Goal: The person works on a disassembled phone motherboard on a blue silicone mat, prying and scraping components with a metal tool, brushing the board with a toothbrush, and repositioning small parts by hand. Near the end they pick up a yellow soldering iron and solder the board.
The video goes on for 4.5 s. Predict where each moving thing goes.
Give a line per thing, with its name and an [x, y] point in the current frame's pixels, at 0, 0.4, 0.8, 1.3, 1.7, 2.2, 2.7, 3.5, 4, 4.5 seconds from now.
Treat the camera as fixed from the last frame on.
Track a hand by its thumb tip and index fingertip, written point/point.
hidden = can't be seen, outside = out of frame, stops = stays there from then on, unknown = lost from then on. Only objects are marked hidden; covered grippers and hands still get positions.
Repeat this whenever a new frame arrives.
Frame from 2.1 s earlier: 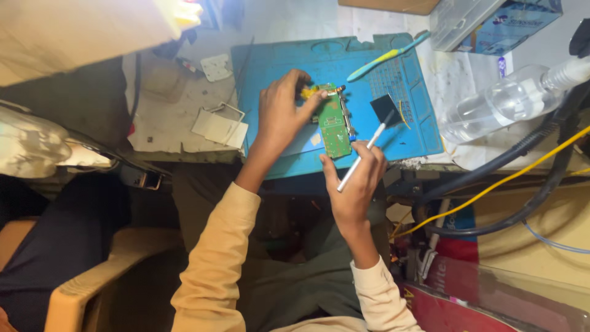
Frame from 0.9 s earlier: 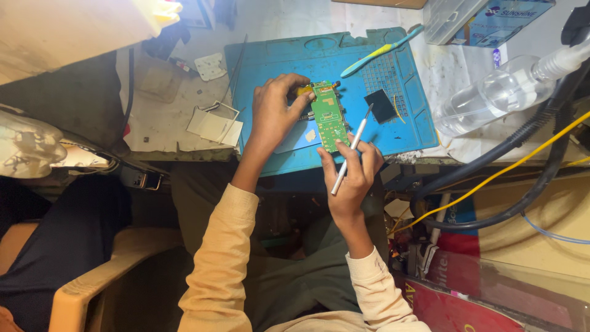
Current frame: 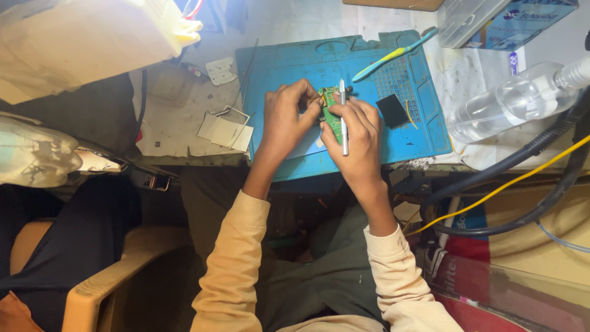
silver metal scalpel: [344, 114] [344, 114] [344, 112] [342, 113] [342, 113] [342, 114] [344, 116] [398, 207] [417, 247] [470, 262]
green phone motherboard: [333, 117] [333, 116] [333, 117] [332, 116] [332, 113] [331, 116] [333, 119] [342, 130] stops
small yellow tape piece: [318, 101] [318, 102] [319, 102] [320, 101] [320, 100] [311, 127] [300, 155] [367, 227] [385, 245] hidden
left hand: [321, 101]/[313, 104] [322, 105]/[314, 107] [323, 107]/[315, 108] [322, 110]/[313, 110] [323, 114]/[317, 112] [320, 119]/[319, 119] [294, 168]/[289, 162] [345, 230]/[356, 231] [317, 207]/[311, 212] [289, 113]/[290, 102]
right hand: [324, 127]/[331, 110] [323, 127]/[331, 111] [324, 127]/[331, 111] [325, 126]/[331, 110] [326, 127]/[333, 111] [325, 127]/[332, 112] [324, 130]/[334, 115] [367, 224]/[380, 213] [391, 256]/[399, 254] [474, 270]/[463, 244]

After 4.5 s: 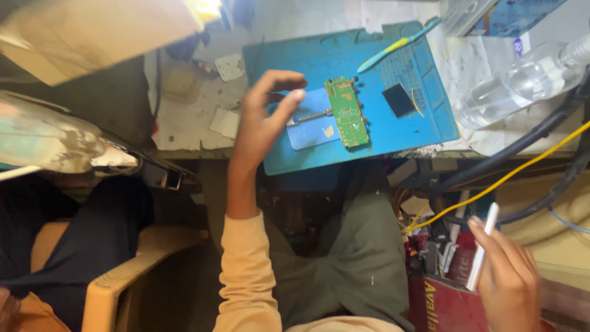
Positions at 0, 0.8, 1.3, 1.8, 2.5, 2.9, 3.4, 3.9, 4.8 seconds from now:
silver metal scalpel: [483, 245] [418, 129] stops
blue and yellow toothbrush: [397, 45] [397, 45] [397, 45] [364, 64] [424, 87] [470, 47] hidden hidden [489, 26]
clear plastic spray bottle: [518, 87] [518, 87] [518, 87] [522, 76] [532, 84] [515, 78] [471, 90] [475, 87] [487, 82]
left hand: [300, 98]/[301, 87] [334, 84]/[324, 81] [331, 87]/[321, 81] [422, 32]/outside [422, 81]/[446, 71] [465, 70]/[475, 48] [484, 52]/[486, 53] [493, 41]/[487, 60] [509, 33]/[505, 40]
right hand: [488, 251]/[475, 225] [441, 116]/[443, 110] [567, 46]/[585, 36] [582, 37]/outside [584, 49]/outside [564, 51]/outside [523, 44]/[541, 49] [526, 40]/[543, 48] [538, 26]/[561, 13]

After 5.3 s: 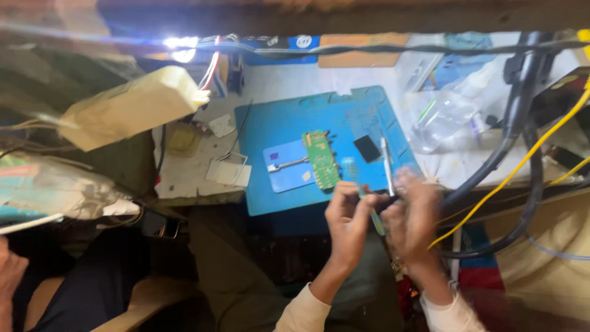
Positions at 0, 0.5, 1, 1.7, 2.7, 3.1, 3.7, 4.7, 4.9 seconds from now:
blue and yellow toothbrush: [369, 207] [337, 159] [333, 154] [326, 153] [323, 174] [322, 167] [330, 166] [335, 166] [327, 179]
left hand: [375, 195]/[370, 193] [303, 167]/[291, 151] [293, 165]/[290, 157] [295, 162]/[291, 155] [292, 161]/[287, 154] stops
right hand: [400, 200]/[414, 175] [348, 184]/[344, 164] [346, 183]/[339, 162] [337, 174]/[330, 154] [331, 196]/[324, 170] [330, 185]/[324, 165] [338, 184]/[332, 164] [342, 183]/[337, 163] [339, 202]/[334, 181]

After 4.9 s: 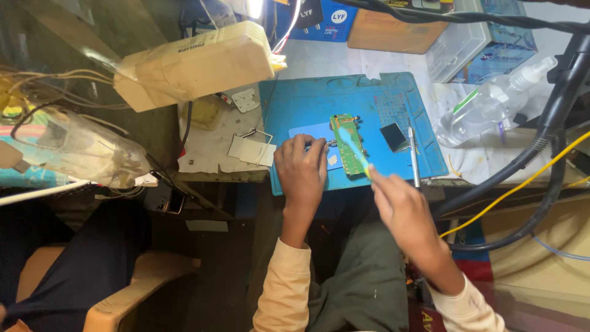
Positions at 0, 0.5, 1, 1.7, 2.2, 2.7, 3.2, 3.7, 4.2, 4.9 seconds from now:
blue and yellow toothbrush: [365, 165] [382, 175] [378, 163] [366, 174] [404, 130] [394, 145] [386, 148] [380, 146] [387, 157] [379, 147]
left hand: [327, 150]/[323, 141] [327, 149]/[323, 141] [328, 147]/[324, 141] [328, 146]/[324, 139] [361, 120]/[360, 111] [358, 122]/[359, 118] [357, 118]/[356, 116] stops
right hand: [376, 189]/[373, 167] [383, 204]/[381, 182] [386, 188]/[381, 167] [374, 202]/[370, 176] [409, 152]/[411, 133] [397, 165]/[398, 145] [390, 164]/[390, 145] [385, 167]/[385, 148] [392, 173]/[389, 158] [384, 161]/[380, 146]

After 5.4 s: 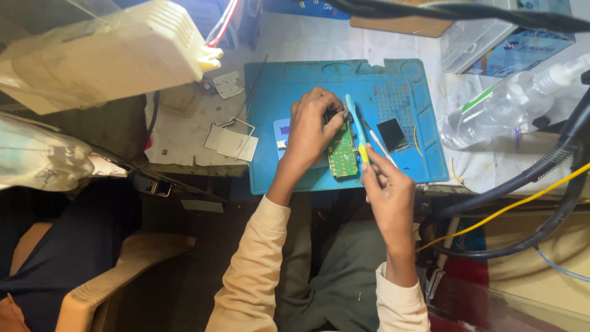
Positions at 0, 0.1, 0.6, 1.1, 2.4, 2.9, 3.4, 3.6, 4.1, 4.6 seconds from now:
blue and yellow toothbrush: [362, 148] [364, 154] [371, 163] [369, 161] [386, 141] [380, 192] [355, 193] [347, 172] [347, 182] [359, 186]
left hand: [344, 116]/[339, 113] [344, 116]/[340, 109] [344, 116]/[342, 107] [345, 116]/[341, 109] [343, 114]/[341, 111] [337, 114]/[334, 100] [313, 145]/[313, 133] [312, 146]/[311, 135] stops
right hand: [365, 171]/[368, 149] [365, 175]/[369, 152] [375, 178]/[372, 159] [375, 170]/[368, 153] [396, 154]/[382, 141] [387, 215]/[391, 188] [363, 213]/[360, 184] [356, 201]/[354, 174] [356, 207]/[352, 179] [364, 222]/[362, 192]

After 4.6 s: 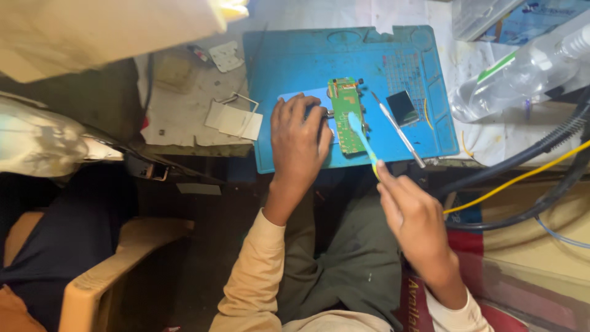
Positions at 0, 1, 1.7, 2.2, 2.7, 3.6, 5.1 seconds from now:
blue and yellow toothbrush: [373, 160] [369, 184] [376, 160] [376, 160] [378, 165] [374, 151] [356, 155]
right hand: [380, 197]/[378, 167] [379, 212]/[380, 182] [378, 185]/[380, 161] [383, 194]/[380, 167] [385, 195]/[382, 166] [377, 180]/[378, 156] [367, 179]/[365, 151]

